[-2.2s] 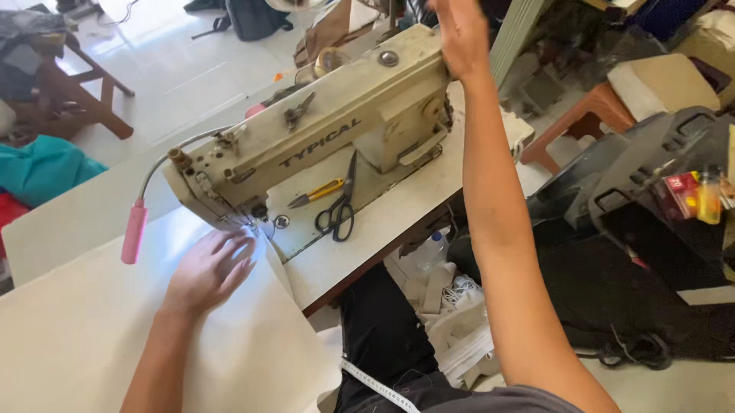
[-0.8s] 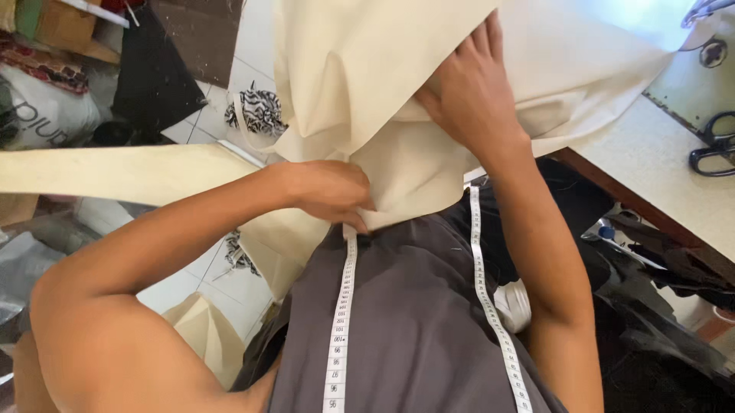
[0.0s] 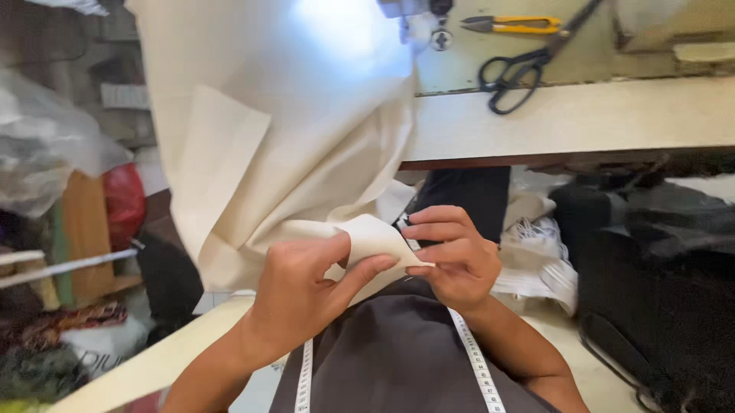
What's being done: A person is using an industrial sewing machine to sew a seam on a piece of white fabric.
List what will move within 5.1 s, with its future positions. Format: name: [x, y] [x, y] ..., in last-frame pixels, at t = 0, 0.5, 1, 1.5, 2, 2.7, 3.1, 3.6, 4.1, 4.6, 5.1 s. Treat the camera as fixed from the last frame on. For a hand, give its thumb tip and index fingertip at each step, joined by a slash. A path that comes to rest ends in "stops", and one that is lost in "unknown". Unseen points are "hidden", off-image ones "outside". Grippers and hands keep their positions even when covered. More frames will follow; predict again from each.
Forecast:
white fabric piece: [293, 132] [224, 175] [226, 170] [226, 162] [234, 203] [242, 202] [242, 203] [230, 182] [202, 175] [161, 164] [170, 167]
yellow thread snips: [513, 24] [513, 24] [513, 24] [501, 21] [463, 145] [444, 243] [457, 192] [513, 2] stops
left hand: [389, 260]/[328, 277] [298, 285]/[290, 278] [299, 264]/[291, 261] [332, 263]/[327, 269] [350, 267]/[347, 273] [361, 271]/[355, 275] [360, 272]/[357, 273] [332, 279]/[334, 272] [212, 294]/[221, 295] [181, 281]/[198, 280] [138, 301]/[160, 300]
right hand: [414, 269]/[421, 257] [321, 289]/[326, 270] [355, 248]/[358, 239] [464, 61]/[472, 36] [409, 179]/[404, 163] [376, 276]/[385, 249] [383, 213]/[389, 203] [268, 101]/[218, 103] [196, 141]/[195, 139] [217, 229]/[147, 185] [182, 197]/[130, 196]

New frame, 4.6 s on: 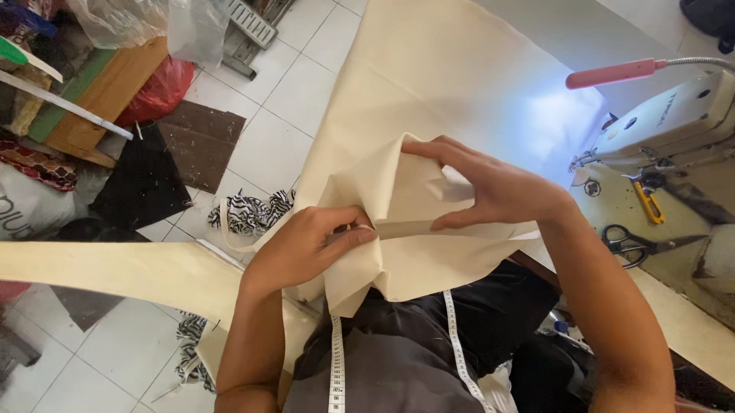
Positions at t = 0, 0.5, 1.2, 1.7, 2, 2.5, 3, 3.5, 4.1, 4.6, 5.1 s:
white fabric piece: [442, 143] [437, 148] [375, 140] [378, 147] [410, 175] [464, 193] [491, 177] [470, 153] [466, 159] [475, 165] [455, 157]
left hand: [371, 235]/[368, 241] [330, 228]/[336, 238] [262, 276]/[242, 216] [286, 295]/[265, 270] [282, 316]/[255, 322] [322, 376]/[297, 370] [570, 303]/[559, 292] [498, 296]/[514, 244] [466, 335]/[486, 290] [547, 315]/[556, 301] [529, 249]/[546, 229]
right hand: [431, 216]/[405, 146] [381, 164]/[353, 135] [286, 200]/[305, 223] [299, 277]/[342, 256] [406, 216]/[397, 201] [551, 220]/[548, 220] [562, 244]/[559, 243] [584, 239]/[578, 235] [566, 253]/[559, 251] [553, 255]/[548, 254] [551, 252]/[547, 251]

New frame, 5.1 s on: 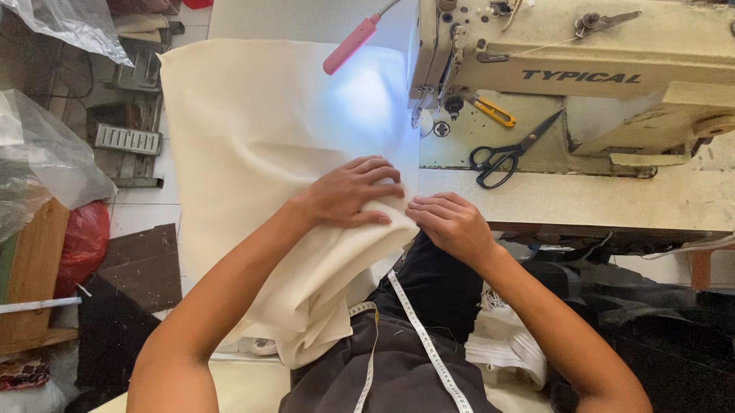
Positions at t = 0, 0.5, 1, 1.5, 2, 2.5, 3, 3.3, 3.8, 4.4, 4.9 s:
white fabric piece: [281, 184] [285, 178] [293, 161] [299, 152] [312, 149] [289, 168] [285, 175] [290, 185] [293, 189] [299, 191] [290, 188]
left hand: [393, 222]/[404, 194] [392, 188]/[407, 166] [395, 152]/[409, 134] [398, 147]/[412, 126] [399, 152]/[413, 135] [396, 156]/[401, 129] [337, 251]/[335, 222] [343, 258]/[340, 259] [358, 247]/[354, 253] [409, 298]/[394, 287] [414, 248]/[387, 244]
right hand: [412, 214]/[409, 215] [416, 183]/[411, 185] [418, 154]/[417, 151] [424, 154]/[422, 141] outside [550, 219]/[547, 212] [392, 260]/[387, 266] [390, 269]/[418, 246] [397, 236]/[392, 233] [416, 256]/[406, 281] [403, 265]/[404, 284]

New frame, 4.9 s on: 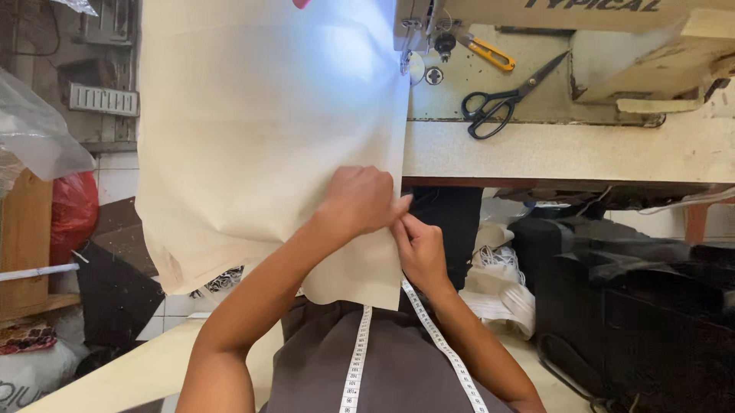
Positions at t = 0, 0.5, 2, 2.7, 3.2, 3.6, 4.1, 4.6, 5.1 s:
white fabric piece: [270, 143] [273, 134] [274, 96] [278, 79] [292, 51] [275, 83] [259, 96] [277, 82] [253, 103]
left hand: [404, 204]/[377, 201] [401, 201]/[390, 208] [294, 54]/[296, 21] [293, 34]/[297, 2] [297, 37]/[293, 0] [298, 35]/[302, 2] [401, 234]/[406, 199] [407, 215]/[393, 181] [399, 206]/[378, 196]
right hand: [394, 222]/[395, 242] [403, 179]/[393, 176] [409, 111]/[398, 105] [411, 106]/[402, 92] unknown

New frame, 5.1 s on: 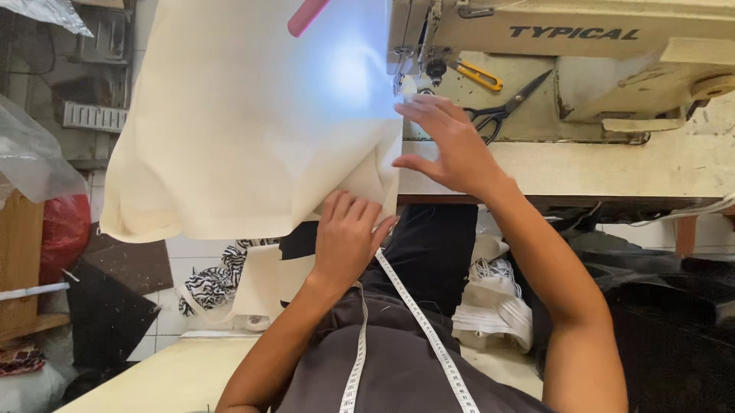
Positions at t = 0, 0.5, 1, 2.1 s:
white fabric piece: [253, 120] [253, 134] [253, 138] [263, 142]
left hand: [396, 220]/[376, 211] [386, 218]/[372, 222] [391, 212]/[363, 157] [351, 175]/[336, 135]
right hand: [392, 166]/[394, 109] [393, 184]/[392, 167] [385, 188]/[385, 191] [398, 206]/[388, 207]

